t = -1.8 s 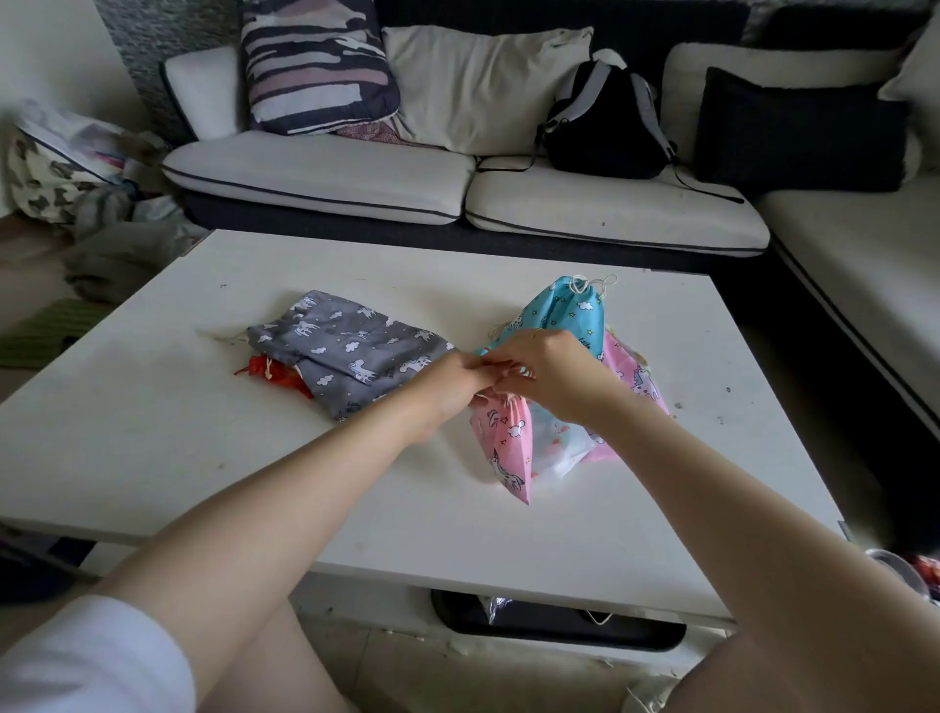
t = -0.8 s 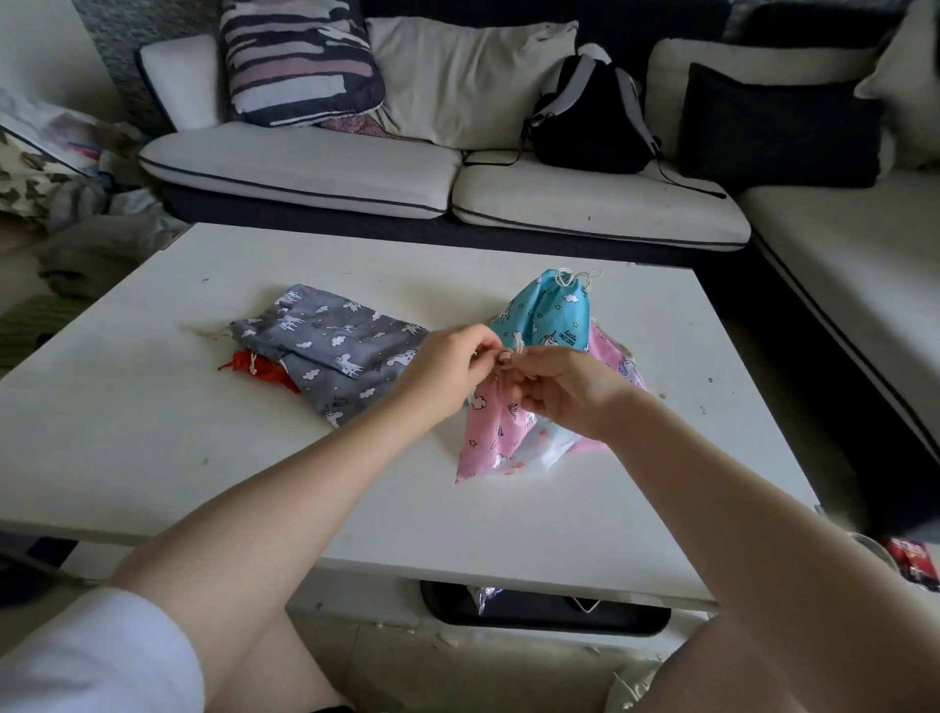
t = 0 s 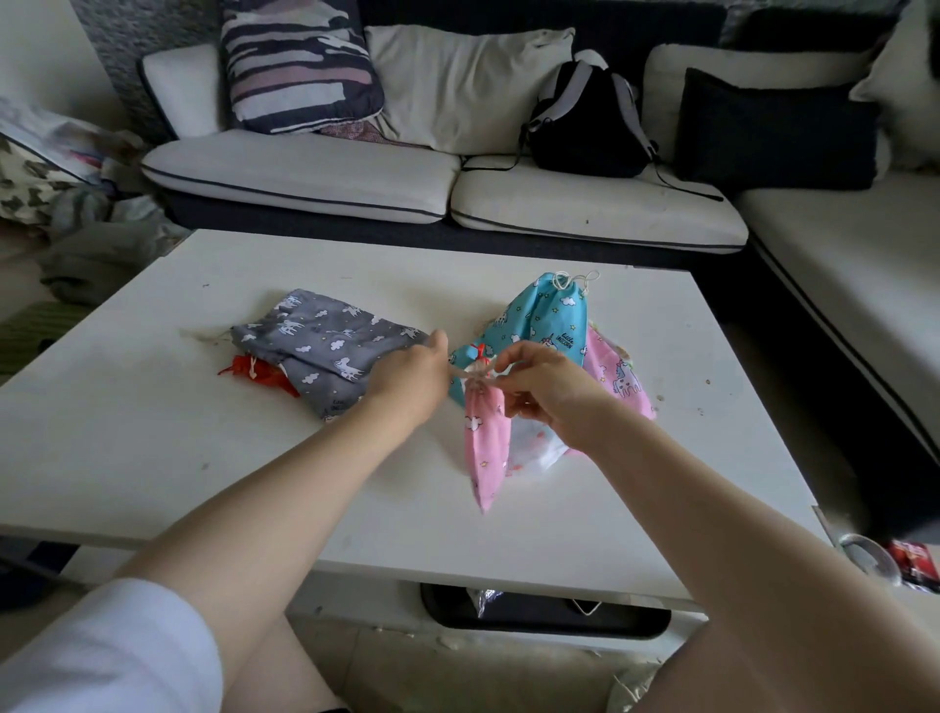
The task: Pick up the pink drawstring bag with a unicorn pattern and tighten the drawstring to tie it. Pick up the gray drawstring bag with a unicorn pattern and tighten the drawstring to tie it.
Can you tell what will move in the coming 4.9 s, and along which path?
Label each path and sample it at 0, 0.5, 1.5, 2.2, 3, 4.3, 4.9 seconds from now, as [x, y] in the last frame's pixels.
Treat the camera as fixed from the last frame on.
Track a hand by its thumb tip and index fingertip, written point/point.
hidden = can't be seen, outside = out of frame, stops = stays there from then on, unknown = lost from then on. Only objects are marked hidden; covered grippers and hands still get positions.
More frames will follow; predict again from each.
small pink unicorn drawstring bag: [488, 438] [494, 428] [524, 393] [536, 401] stops
gray unicorn drawstring bag: [331, 348] [331, 348] [331, 348] [361, 351] [395, 335] [500, 365] [487, 407]
left hand: [425, 357]/[429, 338] [454, 363]/[474, 371] [438, 352]/[441, 364] [378, 379]/[391, 392] [343, 293]/[343, 314] [436, 211]/[458, 222] [432, 252]/[440, 287]
right hand: [494, 388]/[496, 374] [519, 384]/[518, 394] [496, 409]/[499, 387] [405, 338]/[412, 330] [452, 337]/[441, 327] [604, 245]/[571, 250] [600, 262]/[577, 289]

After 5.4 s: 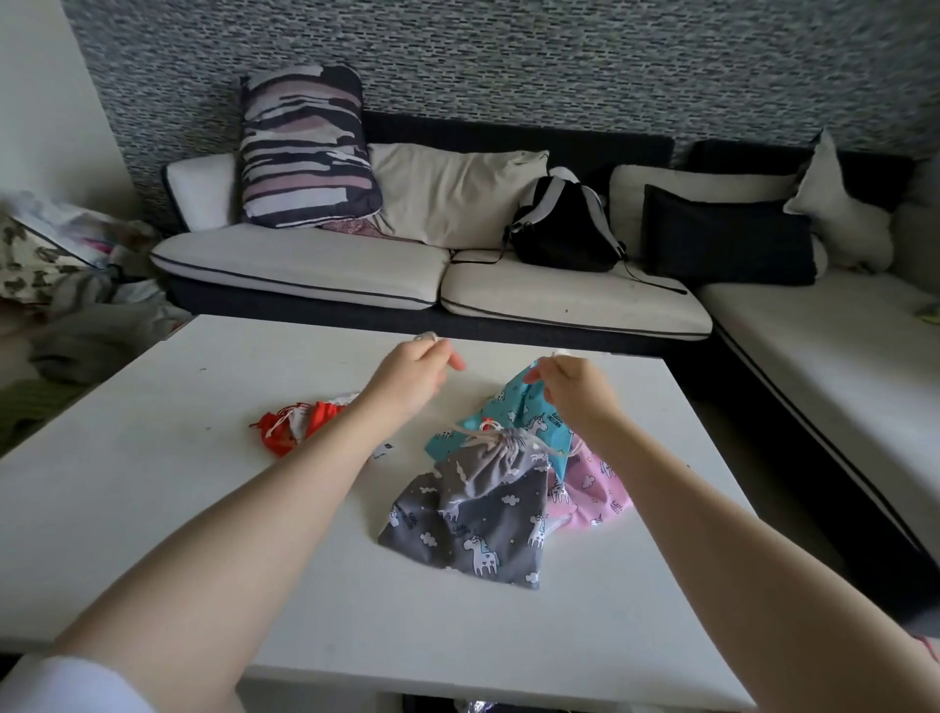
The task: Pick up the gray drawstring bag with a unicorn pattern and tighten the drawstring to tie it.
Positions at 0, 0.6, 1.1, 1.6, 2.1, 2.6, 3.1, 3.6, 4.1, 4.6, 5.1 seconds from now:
gray unicorn drawstring bag: [477, 512] [474, 511] [475, 521] [473, 520] [473, 525] [473, 522] [476, 524] [476, 521] [477, 516] [480, 524] [480, 531]
left hand: [448, 337]/[465, 370] [482, 331]/[522, 380] [475, 425]/[493, 450] [494, 399]/[494, 433] [483, 410]/[491, 420] [479, 418]/[483, 418] [491, 407]/[492, 402] [482, 399]/[499, 404] [441, 402]/[452, 415] [464, 438]/[473, 462] [482, 402]/[481, 434]
right hand: [541, 361]/[522, 385] [498, 335]/[487, 345] [567, 326]/[557, 325] [494, 386]/[476, 411] [481, 445]/[468, 438] [486, 421]/[488, 427] [490, 424]/[480, 428] [540, 403]/[527, 419] [568, 382]/[557, 396] [540, 388]/[536, 414] [489, 458]/[503, 474]

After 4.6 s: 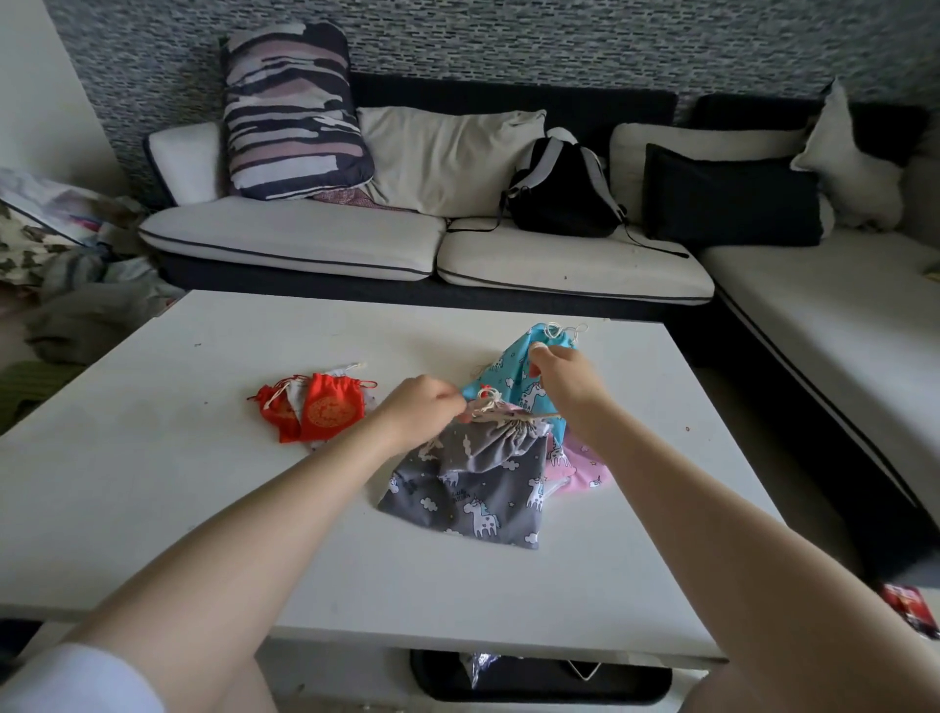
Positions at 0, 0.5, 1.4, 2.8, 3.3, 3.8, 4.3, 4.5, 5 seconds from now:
gray unicorn drawstring bag: [474, 482] [474, 490] [487, 487] [485, 495] [482, 494] [487, 492] [489, 486] [494, 483] [486, 474]
left hand: [459, 401]/[469, 425] [476, 365]/[476, 397] [515, 394]/[523, 410] [492, 424]/[481, 447] [484, 415]/[497, 430] [490, 414]/[495, 418] [501, 388]/[502, 381] [504, 383]/[503, 358] [472, 363]/[471, 350]
right hand: [536, 349]/[531, 375] [485, 420]/[499, 436] [496, 362]/[509, 385] [502, 362]/[497, 351] [480, 434]/[473, 403] [509, 405]/[503, 406] [516, 400]/[511, 409] [523, 379]/[526, 388] [544, 381]/[530, 371]

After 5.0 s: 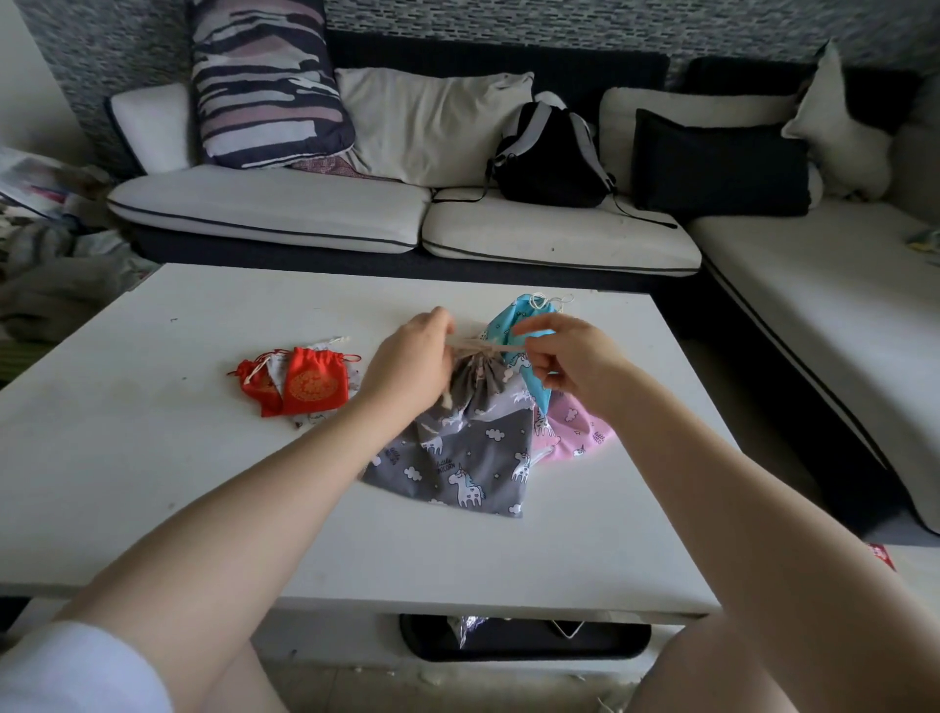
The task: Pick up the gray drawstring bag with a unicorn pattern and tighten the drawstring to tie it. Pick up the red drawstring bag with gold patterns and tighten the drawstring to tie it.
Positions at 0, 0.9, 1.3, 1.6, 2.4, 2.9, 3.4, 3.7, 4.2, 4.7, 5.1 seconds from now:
gray unicorn drawstring bag: [463, 441] [454, 434] [457, 418] [483, 355] [478, 367] [477, 433] stops
red drawstring bag with gold pattern: [316, 379] [316, 379] [316, 379] [316, 379] [316, 379] [323, 376] [367, 389] [391, 379] [452, 380] [519, 398] [543, 404]
left hand: [452, 333]/[451, 319] [410, 335]/[417, 334] [439, 294]/[479, 335] [484, 268]/[484, 253] [451, 426]/[465, 409] [314, 372]/[323, 372] [362, 382]/[337, 367] [380, 377]/[375, 354] [444, 367]/[449, 371] [458, 343]/[463, 355] [492, 348]/[492, 346]
right hand: [526, 350]/[512, 340] [534, 347]/[521, 360] [532, 322]/[525, 326] [544, 278]/[541, 255] [502, 405]/[508, 417] [415, 363]/[412, 378] [405, 381]/[404, 390] [426, 371]/[422, 386] [479, 330]/[463, 340] [562, 344]/[565, 356] [578, 347]/[567, 356]

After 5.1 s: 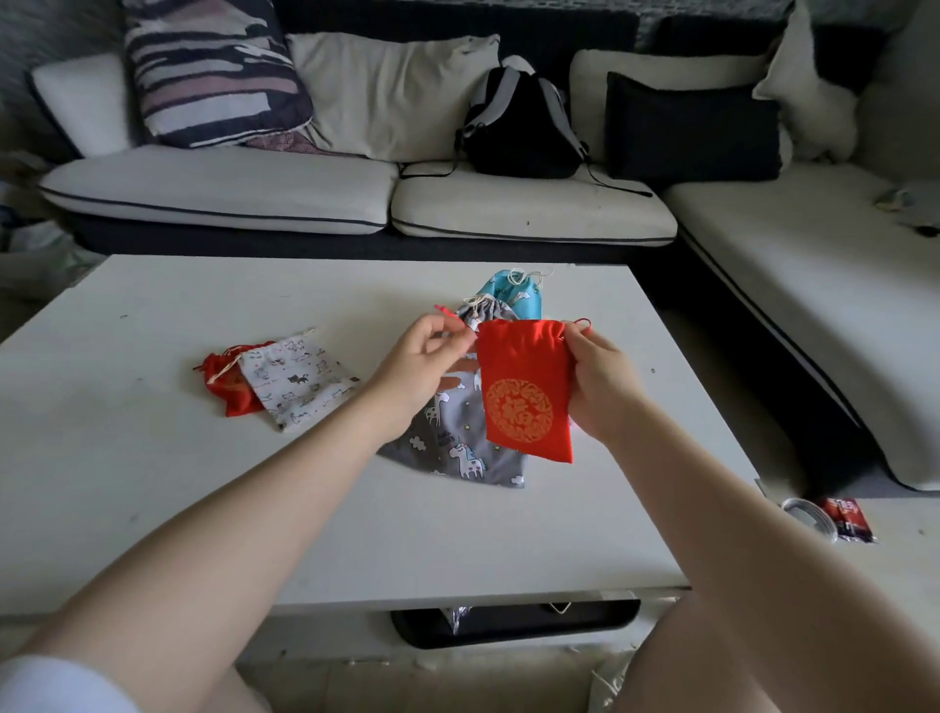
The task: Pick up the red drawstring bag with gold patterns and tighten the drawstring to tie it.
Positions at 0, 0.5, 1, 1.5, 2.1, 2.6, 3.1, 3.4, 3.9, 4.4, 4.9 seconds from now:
red drawstring bag with gold pattern: [526, 390] [500, 379] [479, 357] [472, 375] [504, 382] [492, 425] [511, 400] [509, 396] [511, 358] [513, 394] [520, 416]
left hand: [469, 331]/[469, 329] [466, 343]/[467, 339] [461, 344]/[460, 334] [446, 350]/[448, 342] [416, 342]/[405, 374] [456, 316]/[454, 338] [501, 342]/[512, 361] [516, 373]/[526, 355] [482, 358]/[485, 379] [501, 379]/[498, 409] [502, 386]/[488, 423]
right hand: [560, 326]/[549, 336] [554, 336]/[557, 322] [514, 373]/[501, 345] [544, 357]/[527, 360] [596, 346]/[599, 345] [472, 377]/[469, 385] [509, 336]/[514, 355] [506, 336]/[503, 349] [546, 341]/[531, 334] [506, 338]/[492, 326] [458, 344]/[476, 355]

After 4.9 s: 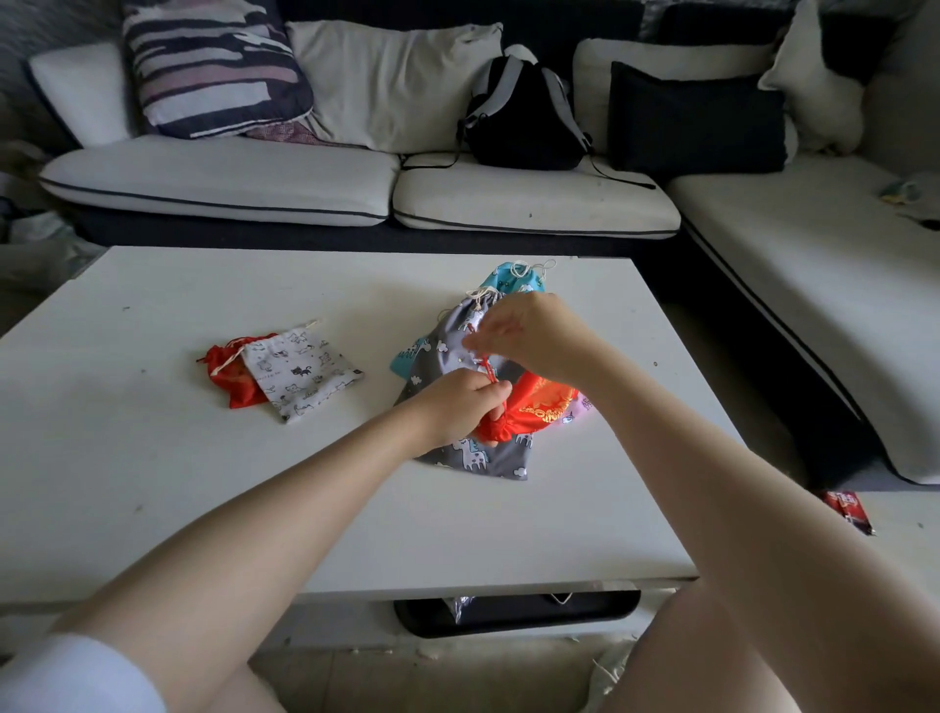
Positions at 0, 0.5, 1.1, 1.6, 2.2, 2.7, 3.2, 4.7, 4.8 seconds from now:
red drawstring bag with gold pattern: [526, 407] [500, 402] [479, 370] [470, 373] [465, 364] [455, 361] [456, 383] [431, 358] [441, 346]
left hand: [506, 378]/[493, 415] [487, 358]/[487, 393] [471, 353]/[478, 366] [473, 363]/[473, 374] [455, 343]/[446, 344] [444, 336]/[437, 341] [453, 351]/[453, 351] [398, 342]/[400, 349] [398, 336]/[401, 345]
right hand: [463, 335]/[480, 347] [484, 365]/[480, 366] [481, 370]/[477, 374] [484, 372]/[477, 371] [471, 356]/[461, 363] [455, 355]/[451, 352] [462, 361]/[465, 355] [475, 310]/[469, 323] [485, 313]/[487, 324]

